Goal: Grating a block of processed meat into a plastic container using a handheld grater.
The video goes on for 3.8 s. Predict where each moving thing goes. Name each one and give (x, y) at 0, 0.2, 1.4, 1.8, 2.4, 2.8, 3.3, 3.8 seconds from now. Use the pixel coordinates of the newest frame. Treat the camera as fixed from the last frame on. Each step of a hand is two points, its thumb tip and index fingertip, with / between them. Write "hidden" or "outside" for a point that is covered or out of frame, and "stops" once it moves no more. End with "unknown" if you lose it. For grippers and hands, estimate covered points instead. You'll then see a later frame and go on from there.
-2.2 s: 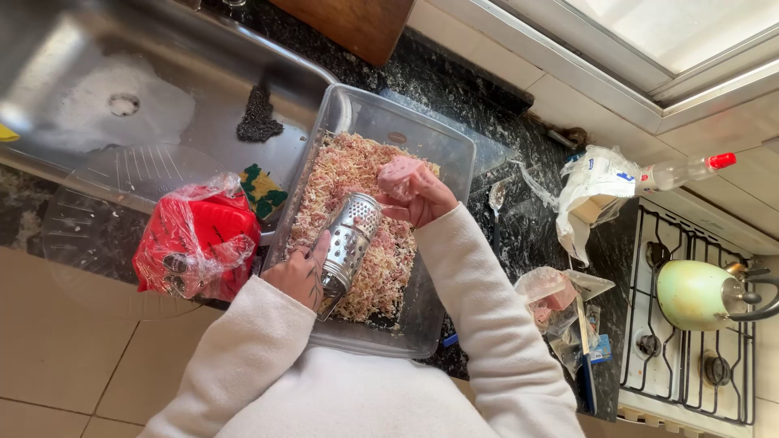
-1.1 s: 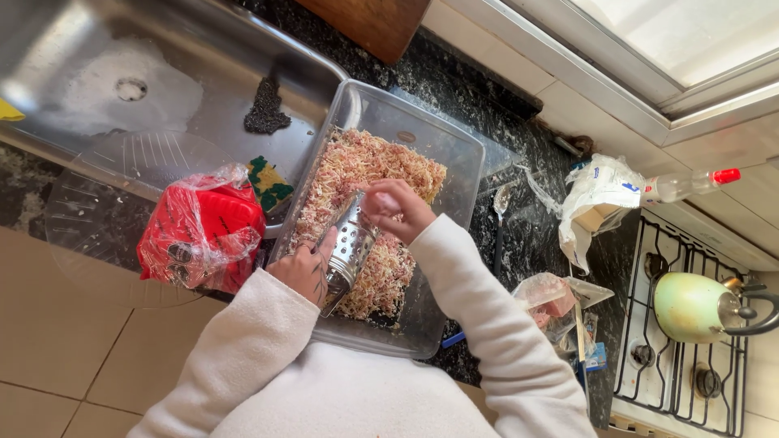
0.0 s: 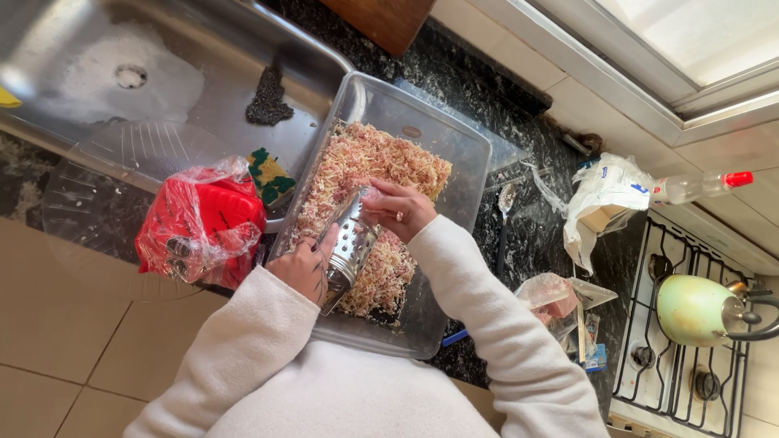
right hand: (373, 221)/(363, 203) (374, 211)/(363, 192) (370, 228)/(369, 202) (373, 217)/(370, 191) (375, 210)/(370, 182) (374, 217)/(370, 194) (373, 222)/(364, 193) (374, 204)/(373, 179)

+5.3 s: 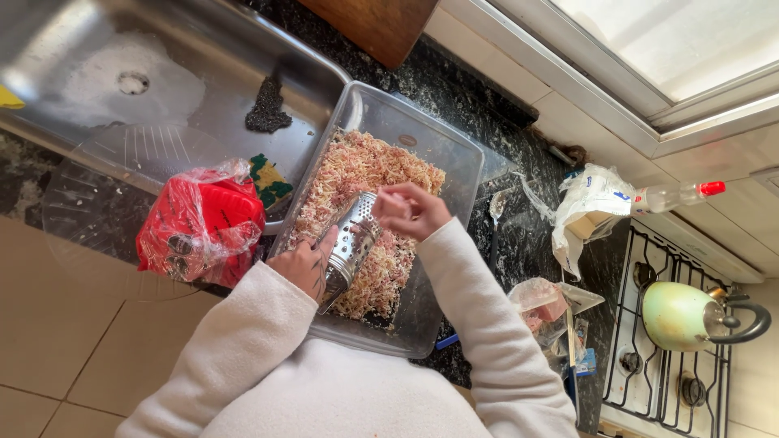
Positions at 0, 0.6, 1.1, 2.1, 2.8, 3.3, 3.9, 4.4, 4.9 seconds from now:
pink piece of processed meat: (389, 208) (370, 210) (384, 188) (373, 202) (365, 215) (368, 206) (382, 195) (377, 202) (375, 210)
right hand: (381, 226)/(381, 195) (368, 218)/(368, 195) (377, 196)/(383, 177) (367, 212)/(370, 191) (361, 232)/(358, 203) (360, 223)/(364, 199) (376, 198)/(377, 189) (374, 218)/(371, 191) (366, 230)/(366, 195)

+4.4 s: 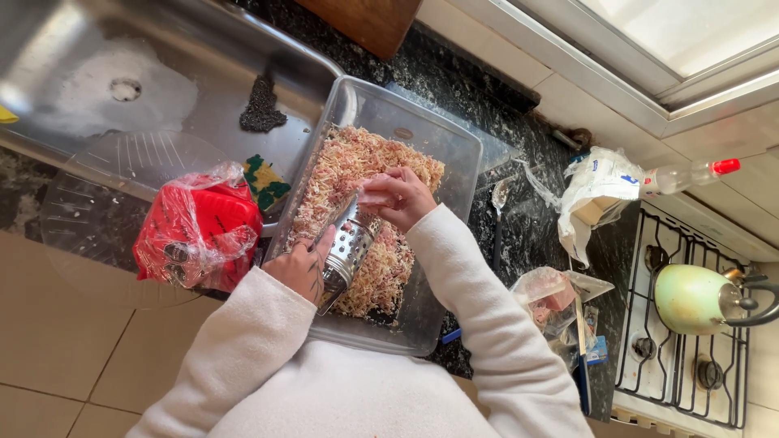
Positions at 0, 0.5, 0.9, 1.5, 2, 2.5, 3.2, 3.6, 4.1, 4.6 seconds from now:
pink piece of processed meat: (372, 198) (370, 206) (365, 205) (384, 184) (364, 197) (374, 184) (359, 198) (367, 188) (383, 180) (359, 195)
right hand: (371, 214)/(366, 187) (363, 227)/(360, 191) (361, 231)/(354, 217) (376, 201)/(374, 196) (363, 219)/(353, 204) (376, 204)/(365, 194) (360, 222)/(348, 205) (366, 207)/(356, 193) (384, 186)/(379, 170) (362, 220)/(355, 202)

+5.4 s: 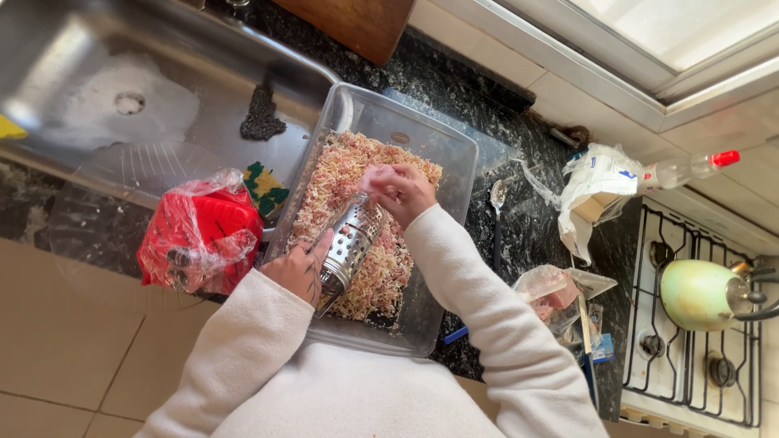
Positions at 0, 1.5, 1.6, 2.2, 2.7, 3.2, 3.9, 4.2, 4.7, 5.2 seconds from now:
pink piece of processed meat: (376, 180) (358, 201) (358, 200) (371, 190) (376, 191) (356, 205) (361, 212) (371, 195) (358, 208) (372, 195)
right hand: (372, 199)/(371, 186) (362, 225)/(353, 207) (363, 225)/(351, 213) (372, 213)/(361, 200) (369, 212)/(373, 165) (357, 235)/(353, 206) (360, 224)/(358, 198) (368, 206)/(371, 183) (356, 223)/(356, 194) (367, 208)/(372, 186)

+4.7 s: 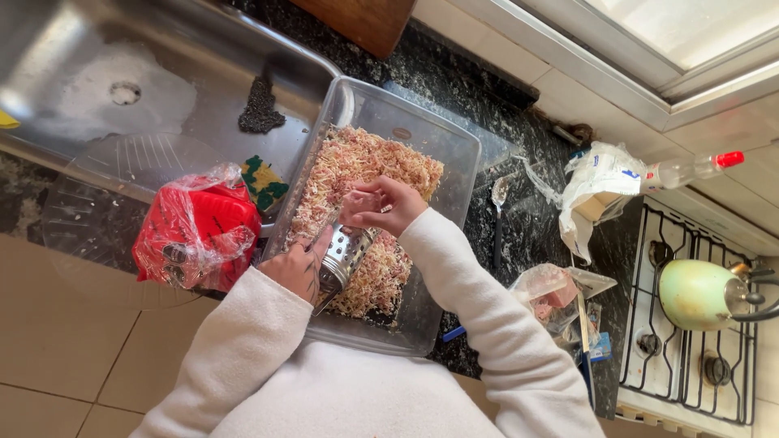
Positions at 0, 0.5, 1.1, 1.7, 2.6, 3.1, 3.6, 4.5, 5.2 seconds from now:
pink piece of processed meat: (359, 206) (374, 192) (379, 191) (381, 193) (369, 200) (386, 184) (388, 188) (377, 212) (362, 250)
left hand: (305, 262)/(327, 224) (304, 263)/(327, 226) (304, 265)/(328, 228) (308, 262)/(325, 225) (304, 265)/(327, 228) (306, 261)/(326, 225) (307, 267)/(326, 229) (305, 273)/(328, 226) (308, 262)/(311, 226)
right hand: (357, 221)/(357, 191) (368, 205)/(374, 183) (373, 201)/(382, 183) (374, 203)/(389, 187) (365, 212)/(377, 193) (380, 194)/(393, 176) (397, 188)/(392, 166) (370, 226)/(372, 193) (364, 250)/(340, 236)

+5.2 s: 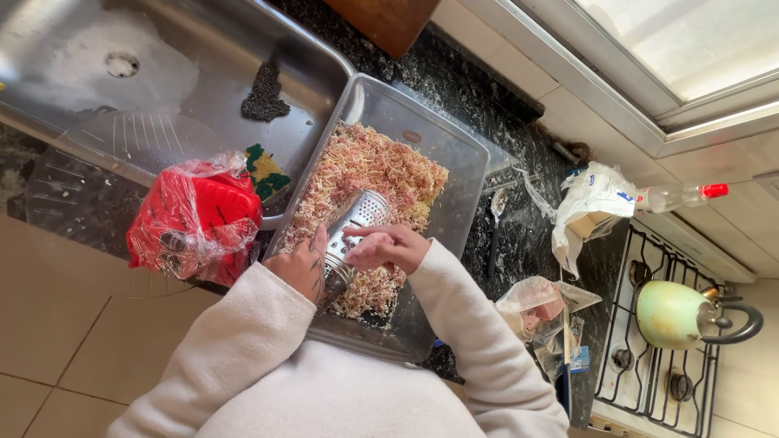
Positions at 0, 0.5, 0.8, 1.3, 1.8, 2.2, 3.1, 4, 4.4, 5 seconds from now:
pink piece of processed meat: (368, 252) (398, 215) (353, 222) (343, 238) stops
handheld metal grater: (351, 237) (353, 240) (351, 255) (358, 245) (357, 248) (358, 246) (359, 244) (358, 243) (360, 241) (363, 239)
left hand: (311, 258)/(317, 223) (320, 264)/(326, 213) (336, 267)/(327, 203) (326, 276)/(337, 218) (321, 270)/(335, 218) stops
right hand: (370, 253)/(347, 236) (392, 232)/(400, 198) (342, 252)/(358, 196) (379, 234)/(361, 216) (378, 218)/(377, 213) (387, 232)/(380, 213) (380, 246)/(379, 216) (374, 251)/(372, 220) (374, 249)/(370, 216) (385, 225)/(382, 198)

